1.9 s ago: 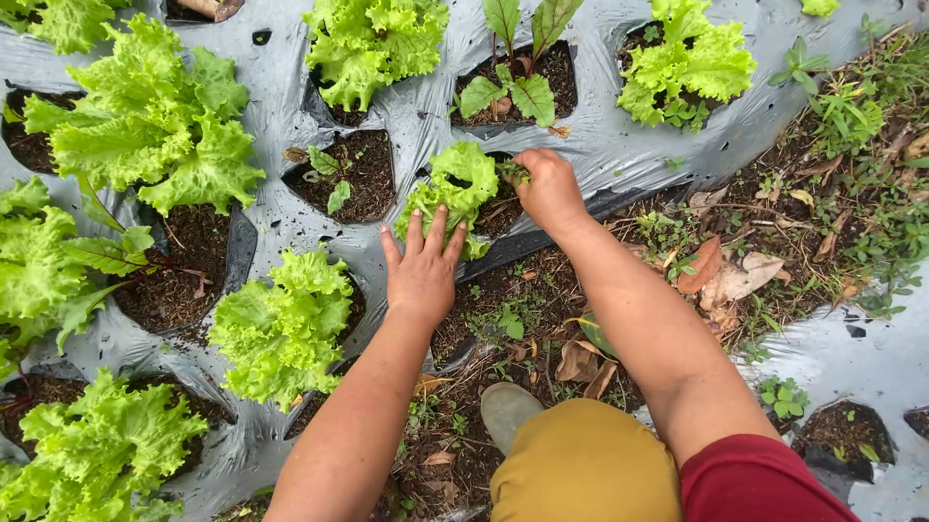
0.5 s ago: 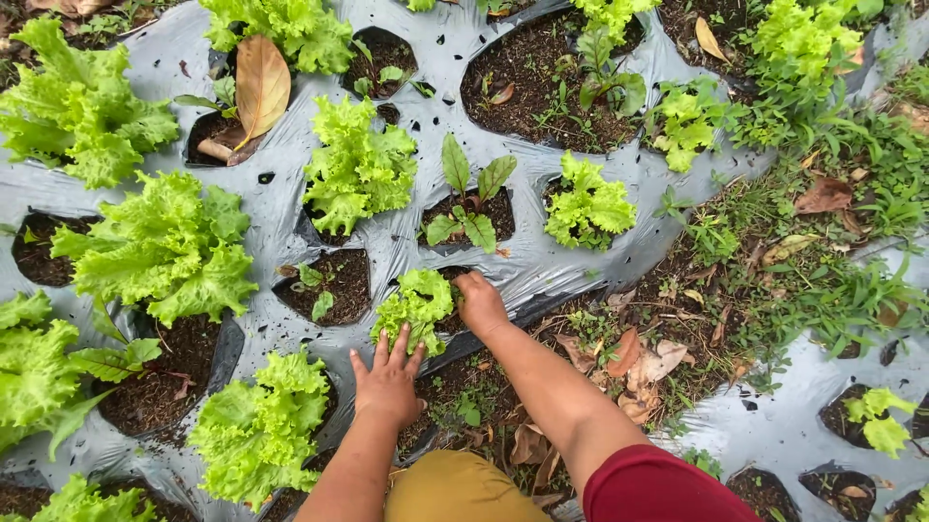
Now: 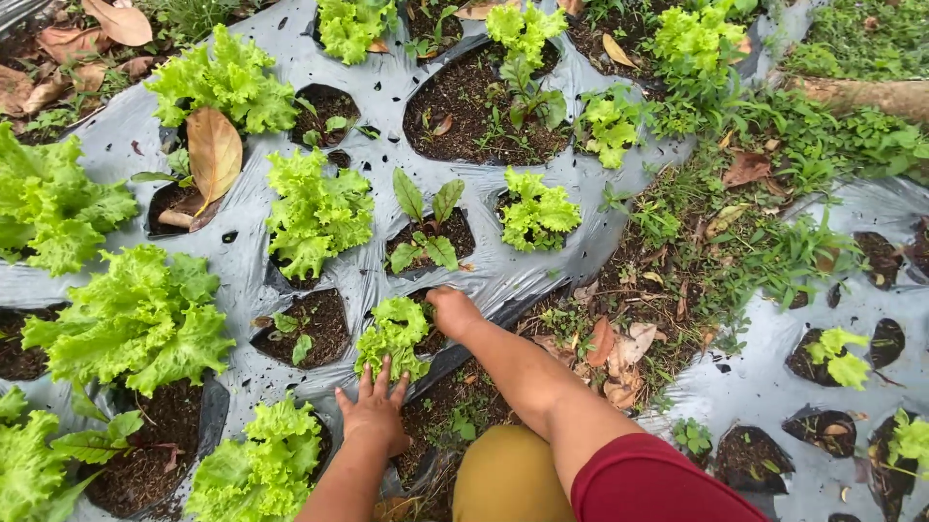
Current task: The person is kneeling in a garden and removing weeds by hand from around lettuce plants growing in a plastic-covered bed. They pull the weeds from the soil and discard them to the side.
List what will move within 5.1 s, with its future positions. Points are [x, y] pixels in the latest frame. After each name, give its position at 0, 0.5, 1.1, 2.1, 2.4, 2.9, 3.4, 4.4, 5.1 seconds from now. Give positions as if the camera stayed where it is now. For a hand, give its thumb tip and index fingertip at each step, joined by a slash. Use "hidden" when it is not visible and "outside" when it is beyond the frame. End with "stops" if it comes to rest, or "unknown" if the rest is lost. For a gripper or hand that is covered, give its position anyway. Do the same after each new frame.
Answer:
bunch of small green weeds: hidden [448, 306] [452, 309] [513, 276] [503, 274] [491, 323] [423, 308] [398, 319] [438, 289]
left hand: [410, 445]/[407, 371] [403, 466]/[402, 387] [415, 419]/[412, 382] [416, 350]/[393, 347] [393, 294]/[377, 285] [471, 349]/[443, 322] [467, 363]/[444, 343] [492, 369]/[466, 340] [410, 342]/[412, 329]
right hand: [445, 318]/[425, 307] [454, 322]/[441, 301] [450, 317]/[449, 305] [518, 288]/[515, 286] [508, 287]/[505, 280] [491, 332]/[486, 326] [436, 310]/[413, 297] [401, 322]/[389, 316] [448, 293]/[435, 296]

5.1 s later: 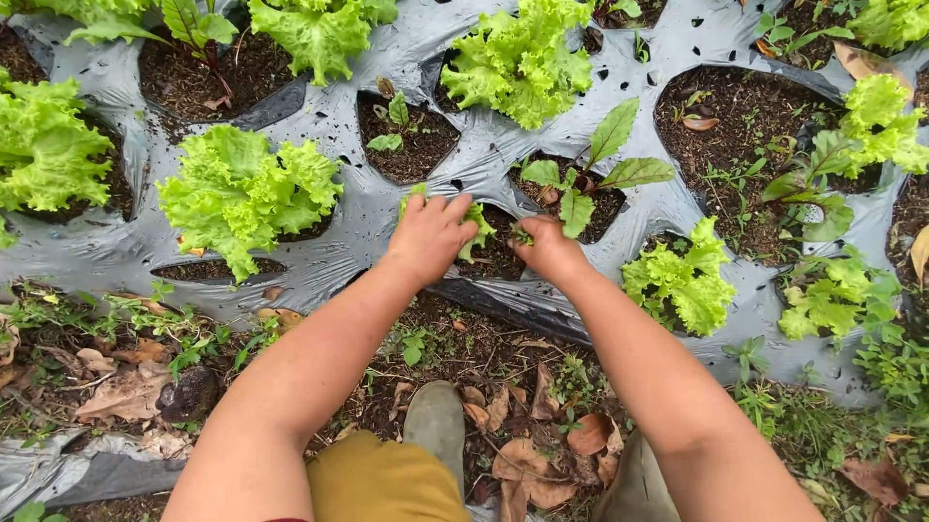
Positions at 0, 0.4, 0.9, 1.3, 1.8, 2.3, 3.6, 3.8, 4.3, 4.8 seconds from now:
bunch of small green weeds: [520, 235] [496, 249] [500, 249] [505, 249] [508, 265] [530, 346] [559, 236] [563, 220] [598, 342] [632, 319]
left hand: [454, 240]/[468, 233] [458, 196]/[464, 197] [460, 208]/[462, 188] [457, 211]/[456, 189] [478, 236]/[495, 190] [521, 172]/[512, 169] [535, 213]/[529, 205] [538, 213]/[545, 213] [610, 307]/[628, 301] [639, 278]/[673, 282]
right hand: [523, 247]/[510, 237] [502, 258]/[498, 245] [464, 260]/[447, 238] [514, 254]/[504, 238] [498, 273]/[520, 269] [522, 356]/[520, 339] [546, 221]/[546, 210] [561, 217]/[569, 217] [583, 345]/[587, 336] [639, 324]/[641, 302]

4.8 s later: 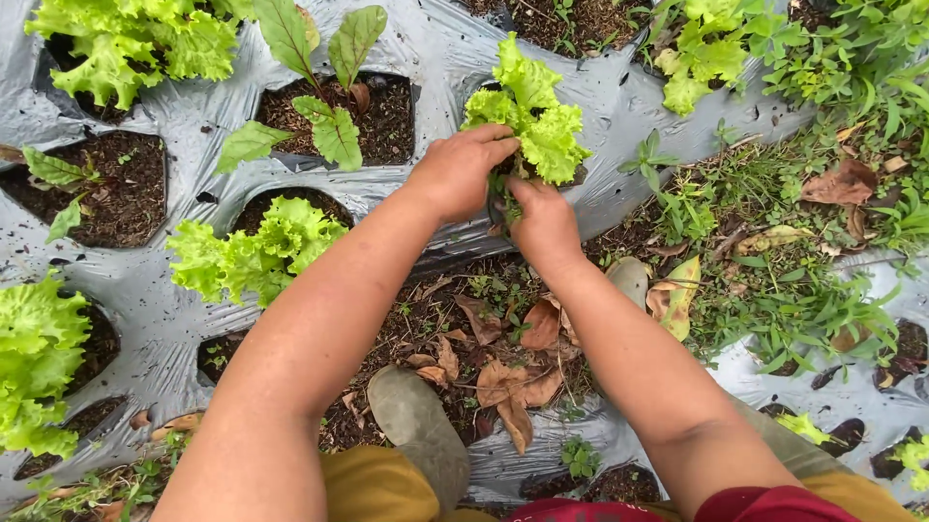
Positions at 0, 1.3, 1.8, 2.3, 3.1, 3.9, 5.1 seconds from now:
bunch of small green weeds: [508, 207] [549, 233] hidden hidden hidden hidden hidden
left hand: [479, 168]/[520, 147] [478, 188]/[511, 140] [492, 154]/[523, 119] [542, 190]/[525, 163] [535, 195]/[527, 177] [531, 200]/[529, 200] [503, 176]/[491, 169]
right hand: [519, 207]/[507, 184] [558, 240]/[537, 217] [507, 194]/[498, 178] [574, 154]/[566, 144] [554, 151]/[562, 144] [542, 156]/[538, 155] [534, 163]/[525, 163]

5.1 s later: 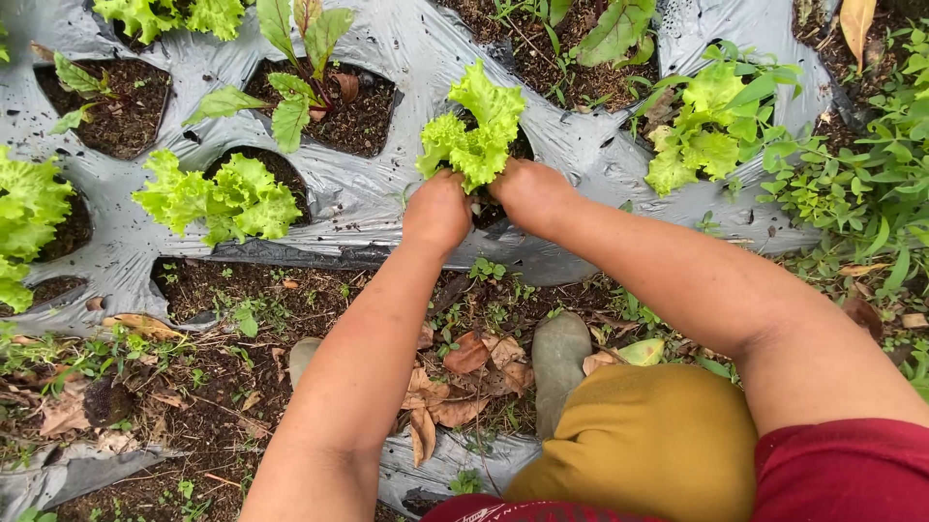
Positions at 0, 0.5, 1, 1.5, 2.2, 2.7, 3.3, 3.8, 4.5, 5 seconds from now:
small weed sprigs: hidden hidden hidden hidden hidden [482, 121] [486, 125] [488, 116] [490, 103] [478, 117]
left hand: [468, 198]/[462, 188] [452, 247]/[456, 237] [441, 206]/[435, 205] [408, 244]/[410, 226] [441, 120]/[438, 105] [513, 249]/[517, 210] [512, 256]/[514, 212] [517, 271]/[516, 218] [460, 220]/[478, 183] [465, 236]/[484, 205]
right hand: [506, 195]/[499, 193] [517, 270]/[505, 254] [486, 233]/[489, 238] [448, 258]/[434, 259] [493, 214]/[484, 212] [548, 180]/[544, 169] [501, 128]/[500, 127] [463, 165]/[464, 157] [497, 96]/[492, 99] [484, 119]/[487, 115]

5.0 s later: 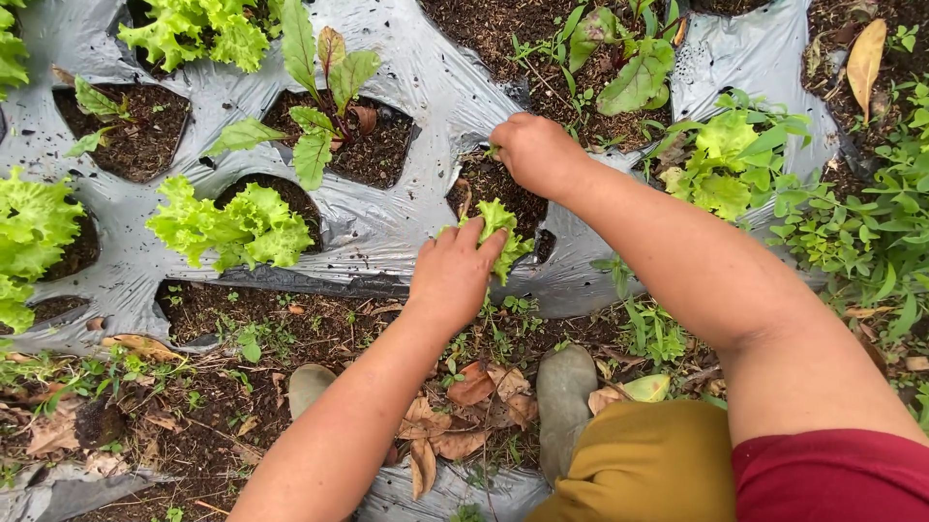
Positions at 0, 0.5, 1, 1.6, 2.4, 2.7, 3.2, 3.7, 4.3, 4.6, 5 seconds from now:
small weed sprigs: [493, 151] [516, 165] [503, 166] hidden hidden [635, 298] [648, 131] [644, 126] [614, 118] hidden hidden
left hand: [478, 269]/[498, 238] [478, 252]/[483, 220] [456, 198]/[469, 171] [463, 192]/[473, 160] [481, 231]/[498, 182] [528, 240]/[543, 194] [596, 277]/[613, 219] [599, 278]/[609, 213] [580, 173]/[580, 153] [548, 137]/[545, 135] [550, 97]/[551, 94]
right hand: [499, 153]/[501, 148] [523, 167]/[521, 160] [508, 169]/[512, 162] [497, 237]/[487, 235] [514, 248]/[515, 250] [626, 296]/[616, 293] [627, 159]/[633, 150] [653, 137]/[649, 125] [626, 127]/[628, 121] [603, 131]/[600, 126] [596, 122]/[600, 123]

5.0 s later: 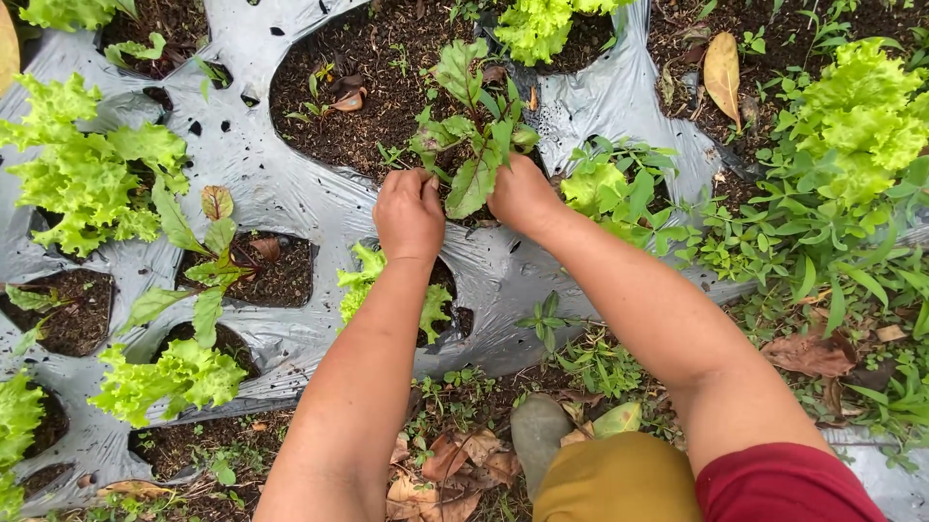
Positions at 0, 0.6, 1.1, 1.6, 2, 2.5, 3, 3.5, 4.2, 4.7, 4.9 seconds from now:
long-bladed grassy weed: [508, 109] [508, 109] [512, 111] [475, 114] [505, 114] [503, 135] [504, 148] [495, 165] [505, 158] [520, 133] [536, 120]
left hand: [431, 187]/[432, 183] [441, 182]/[441, 178] [491, 176]/[491, 174] [473, 186]/[477, 181] [485, 194]/[490, 188] [488, 189]/[495, 184] [469, 197]/[475, 188] [453, 196]/[449, 180] [458, 194]/[447, 181] [505, 152]/[483, 149] [503, 139]/[481, 146]
right hand: [493, 186]/[498, 185] [474, 228]/[478, 229] [534, 133]/[526, 109] [540, 138]/[529, 128] [516, 134]/[511, 141] [512, 140]/[509, 136] [505, 148]/[510, 128] [519, 158]/[513, 149] [522, 156]/[512, 136] [523, 146]/[521, 138] [526, 139]/[528, 131]

